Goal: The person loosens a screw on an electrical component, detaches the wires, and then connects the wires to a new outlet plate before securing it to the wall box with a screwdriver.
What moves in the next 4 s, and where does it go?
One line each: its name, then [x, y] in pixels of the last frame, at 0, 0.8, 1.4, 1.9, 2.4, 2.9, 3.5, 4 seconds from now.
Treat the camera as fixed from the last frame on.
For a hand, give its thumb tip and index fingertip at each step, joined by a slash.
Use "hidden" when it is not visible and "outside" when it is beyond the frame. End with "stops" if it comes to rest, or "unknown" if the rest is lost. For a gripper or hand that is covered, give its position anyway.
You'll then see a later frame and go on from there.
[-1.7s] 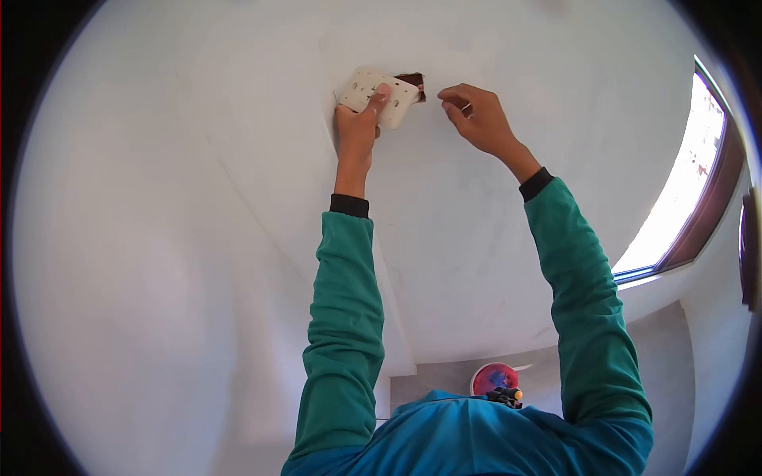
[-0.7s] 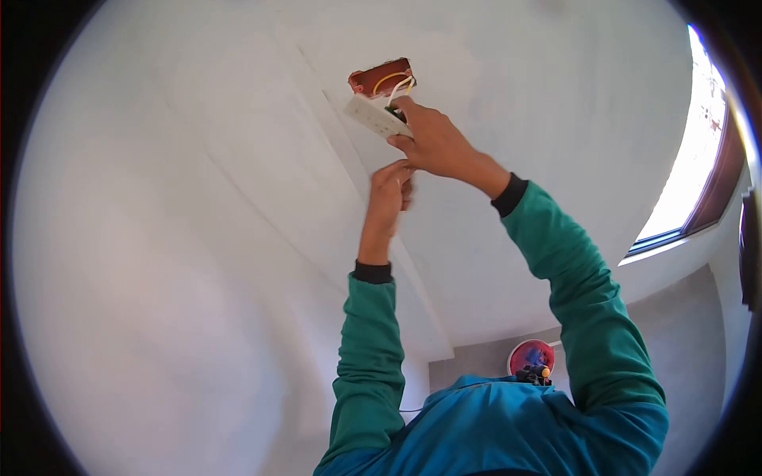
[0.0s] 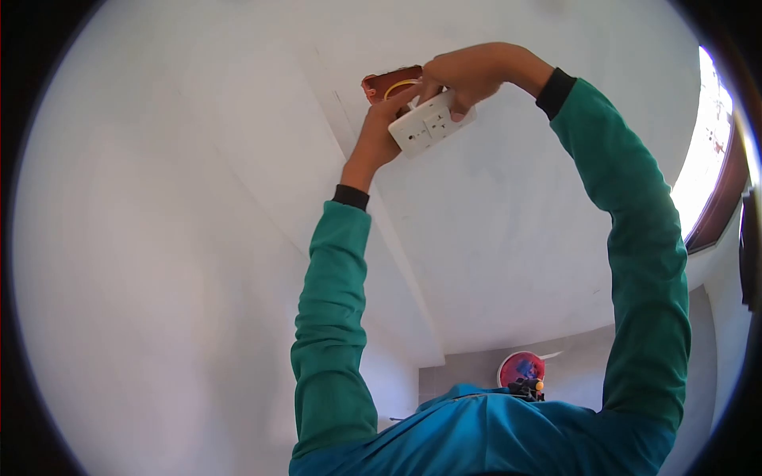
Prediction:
white outlet plate with green back: [430, 123] [414, 129] [427, 136] [424, 129] [426, 125] [427, 116] [426, 98] [422, 111]
white and yellow wires: [405, 90] [402, 88] [414, 91] [410, 84] [394, 84] [401, 93] [415, 101] [417, 100]
left hand: [420, 127]/[421, 87] [414, 111]/[419, 93] [390, 79]/[388, 42] [386, 77]/[379, 37] [408, 116]/[408, 88] [410, 122]/[411, 111] [391, 101]/[380, 90] [392, 97]/[379, 88]
right hand: [464, 119]/[433, 112] [429, 129]/[408, 116] [440, 137]/[425, 124] [441, 120]/[414, 104] [444, 126]/[407, 105] [449, 124]/[409, 95] [452, 122]/[398, 83] [441, 129]/[393, 88]

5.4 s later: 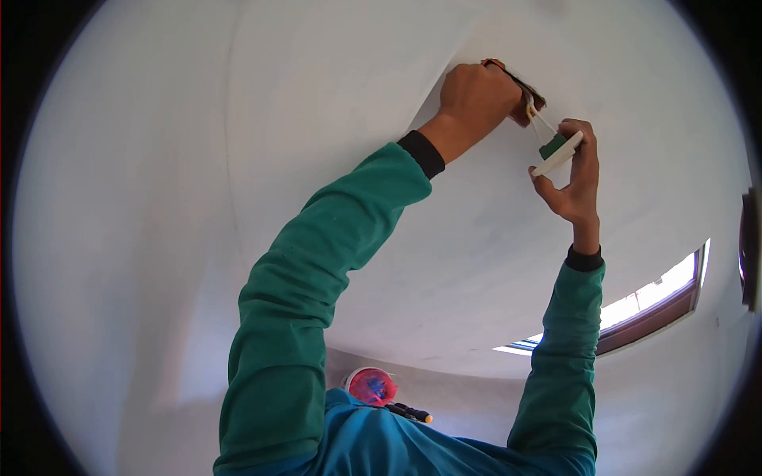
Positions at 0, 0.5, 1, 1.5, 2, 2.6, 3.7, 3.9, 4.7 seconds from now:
white outlet plate with green back: [557, 154] [561, 148] [563, 129] [553, 96] [549, 143] [528, 159] [534, 96] [535, 93] [531, 100]
white and yellow wires: [533, 114] [536, 111] [531, 104] [523, 89] [513, 122] [502, 130] hidden hidden hidden
left hand: [492, 95]/[491, 93] [497, 80]/[496, 83] [499, 62]/[504, 30] [501, 101]/[493, 76] [473, 98]/[468, 95] [475, 111]/[476, 96] [495, 92]/[490, 88] [500, 87]/[491, 87] [490, 91]/[488, 76]
right hand: [538, 170]/[562, 122] [534, 166]/[573, 119] [528, 153]/[577, 98] [525, 129]/[560, 67] [517, 173]/[552, 108] [510, 183]/[541, 125] [521, 126]/[557, 72] [524, 124]/[560, 73] [518, 129]/[563, 86]

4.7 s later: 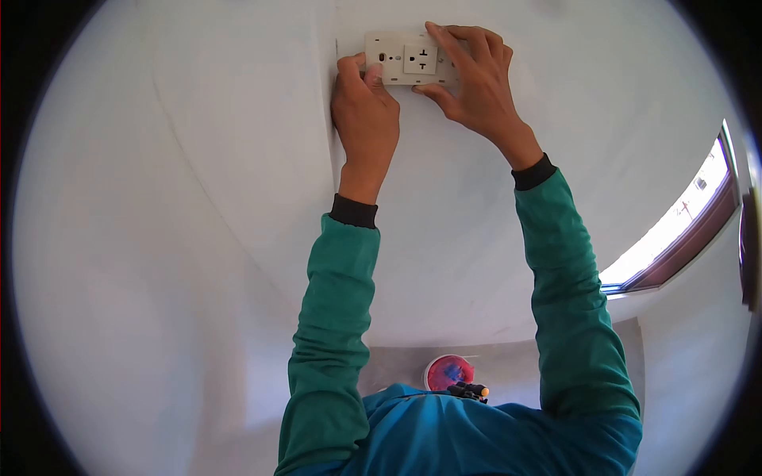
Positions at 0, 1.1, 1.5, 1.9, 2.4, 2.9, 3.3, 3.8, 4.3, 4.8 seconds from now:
white outlet plate with green back: [412, 58] [413, 59] [423, 56] [429, 55] [440, 51] [429, 58] [428, 59] [425, 59] stops
left hand: [375, 73]/[367, 63] [390, 74]/[368, 44] [403, 65]/[380, 39] [408, 63]/[384, 38] [417, 59]/[395, 33] [407, 66]/[386, 40] [405, 65]/[387, 39] [404, 63]/[383, 41] [401, 64]/[377, 42] [400, 69]/[358, 49]
right hand: [422, 88]/[423, 30] [426, 84]/[435, 36] [432, 82]/[444, 35] [438, 83]/[448, 35] [452, 79]/[462, 31] [445, 84]/[454, 39] [449, 86]/[459, 40] [453, 85]/[462, 44] [449, 81]/[459, 34] [440, 86]/[460, 40]

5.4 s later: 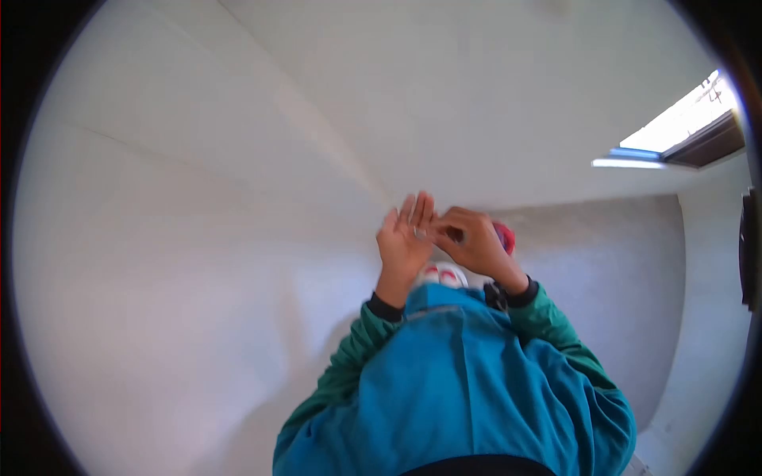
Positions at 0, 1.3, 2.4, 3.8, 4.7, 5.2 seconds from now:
white outlet plate with green back: hidden outside [258, 75] outside outside outside
white and yellow wires: hidden hidden [180, 15] outside outside outside
left hand: [390, 209]/[411, 195] [295, 125]/[262, 136] [253, 197]/[222, 209] [266, 134]/[250, 149] [267, 151]/[249, 174] [271, 159]/[253, 181]
right hand: [435, 237]/[435, 228] [398, 13]/outside [338, 35]/[310, 12] [284, 17]/outside outside unknown

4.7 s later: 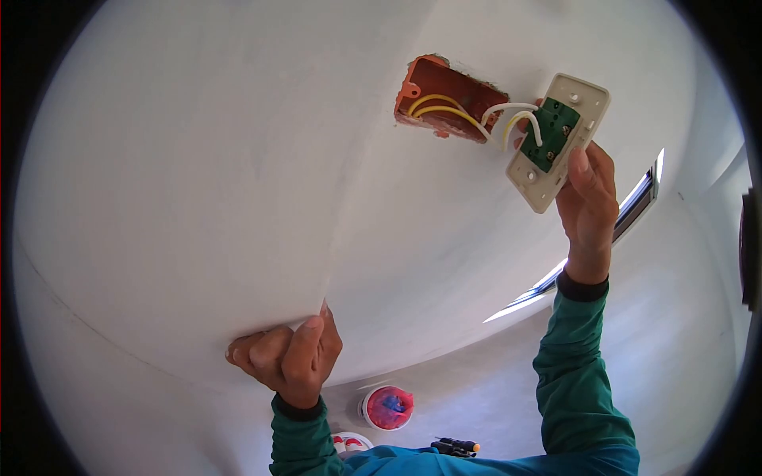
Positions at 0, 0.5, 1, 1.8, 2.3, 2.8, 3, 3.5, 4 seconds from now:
white outlet plate with green back: [557, 142] [550, 133] [514, 189] [499, 217] [501, 186] [494, 163] [465, 159] [486, 201] [486, 201]
white and yellow wires: [483, 121] [477, 127] [479, 128] [455, 132] [440, 114] hidden hidden hidden hidden
left hand: [309, 297]/[312, 324] [311, 310]/[317, 336] [313, 311]/[319, 339] [446, 89]/[537, 20] [452, 74]/[533, 6] [592, 123]/[606, 56] [453, 196]/[440, 145] [370, 333]/[393, 320] [390, 383]/[411, 372]
right hand: [581, 145]/[539, 117] [508, 192]/[555, 100] [486, 212]/[553, 140] [478, 223]/[550, 188] [485, 201]/[542, 156] [463, 181]/[512, 118] [451, 180]/[481, 111] [510, 311]/[559, 282] [417, 405]/[413, 399]

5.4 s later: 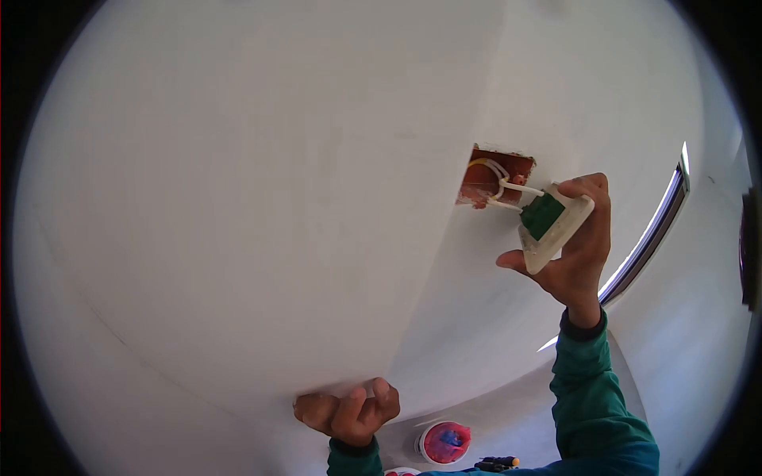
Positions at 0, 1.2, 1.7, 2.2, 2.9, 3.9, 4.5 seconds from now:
white outlet plate with green back: [554, 225] [577, 198] [574, 196] [575, 196] [575, 203] [562, 194] [534, 238]
white and yellow wires: [501, 184] [534, 183] [534, 193] [532, 186] hidden [496, 186] [493, 192]
left hand: [376, 380]/[358, 391] [522, 205]/[548, 200] [514, 217]/[529, 197] [521, 209]/[536, 199] [527, 189]/[537, 180] [474, 216]/[479, 201] [453, 156]/[455, 110]
right hand: [499, 254]/[558, 187] [596, 188]/[553, 156] [598, 189]/[550, 148] [604, 204]/[553, 144] [600, 234]/[550, 151] [529, 251]/[550, 161] [510, 264]/[537, 190]

